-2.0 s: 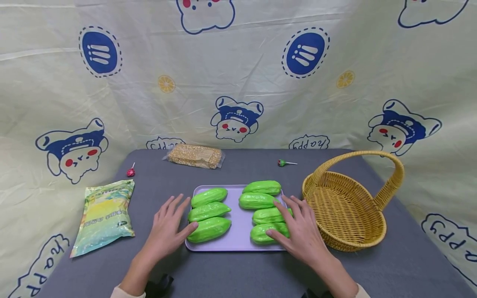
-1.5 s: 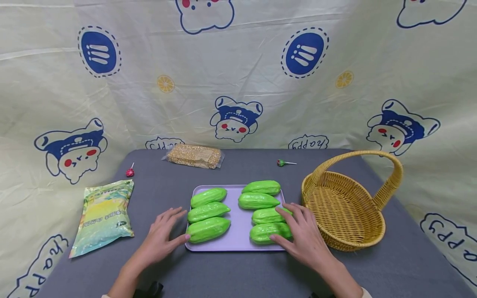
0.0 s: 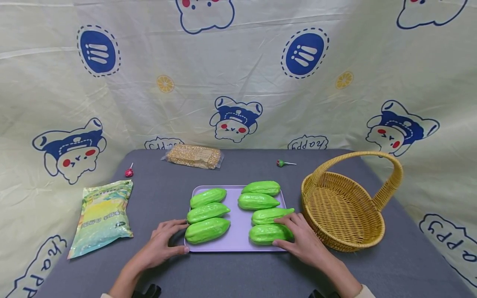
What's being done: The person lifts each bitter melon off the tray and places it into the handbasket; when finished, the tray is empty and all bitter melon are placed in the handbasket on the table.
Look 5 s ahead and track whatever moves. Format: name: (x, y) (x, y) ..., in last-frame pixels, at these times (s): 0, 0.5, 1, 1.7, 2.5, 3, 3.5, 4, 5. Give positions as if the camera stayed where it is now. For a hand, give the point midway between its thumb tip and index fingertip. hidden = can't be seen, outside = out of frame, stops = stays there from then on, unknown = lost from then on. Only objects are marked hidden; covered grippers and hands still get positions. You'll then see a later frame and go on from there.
green bitter melon: (270, 234) (269, 235) (269, 236) (277, 229) (324, 212) (338, 203) (337, 192) (333, 190) (328, 190)
right hand: (281, 230) (279, 232) (278, 234) (288, 229) (334, 211) (348, 201) (347, 190) (341, 188) (334, 187)

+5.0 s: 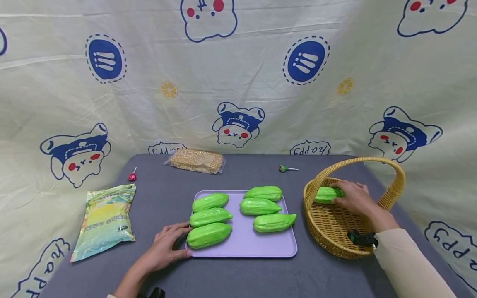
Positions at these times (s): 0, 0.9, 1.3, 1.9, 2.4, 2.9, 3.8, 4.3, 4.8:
right hand: (337, 192) (339, 192) (338, 193) (338, 194) (337, 189) (333, 193) (300, 218) (271, 232) (252, 236)

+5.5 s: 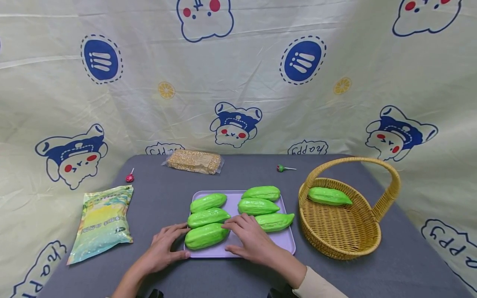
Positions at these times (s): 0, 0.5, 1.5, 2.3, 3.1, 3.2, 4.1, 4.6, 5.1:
green bitter melon: (207, 236) (207, 236) (205, 240) (218, 232) (268, 216) (274, 215) (323, 206) (331, 203) (330, 198)
right hand: (232, 236) (221, 236) (216, 238) (231, 231) (280, 216) (286, 215) (335, 208) (344, 204) (341, 198)

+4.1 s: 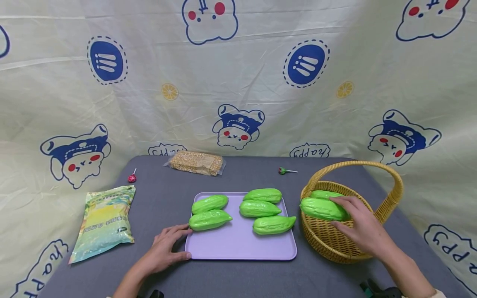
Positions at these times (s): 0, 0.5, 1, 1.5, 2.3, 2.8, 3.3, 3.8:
green bitter melon: (325, 209) (333, 207) (332, 201) (329, 203) (326, 207) stops
right hand: (337, 211) (346, 207) (343, 201) (338, 202) (335, 207) stops

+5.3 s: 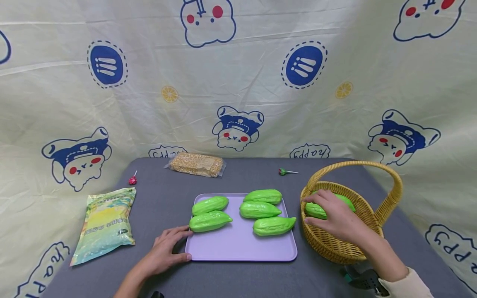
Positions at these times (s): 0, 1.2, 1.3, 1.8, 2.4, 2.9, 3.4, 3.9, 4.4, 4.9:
right hand: (310, 210) (251, 215) (248, 215) (237, 215) (228, 214) (223, 212) (220, 214) (217, 217) (216, 219) (216, 221)

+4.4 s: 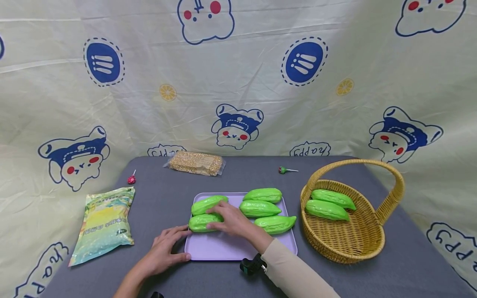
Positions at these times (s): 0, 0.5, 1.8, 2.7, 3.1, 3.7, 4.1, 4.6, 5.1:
green bitter melon: (209, 223) (209, 225) (230, 219) (271, 215) (288, 213) (311, 212) (322, 214) (329, 216) (328, 218)
right hand: (215, 218) (216, 221) (237, 215) (278, 212) (294, 210) (316, 210) (328, 211) (335, 212) (333, 216)

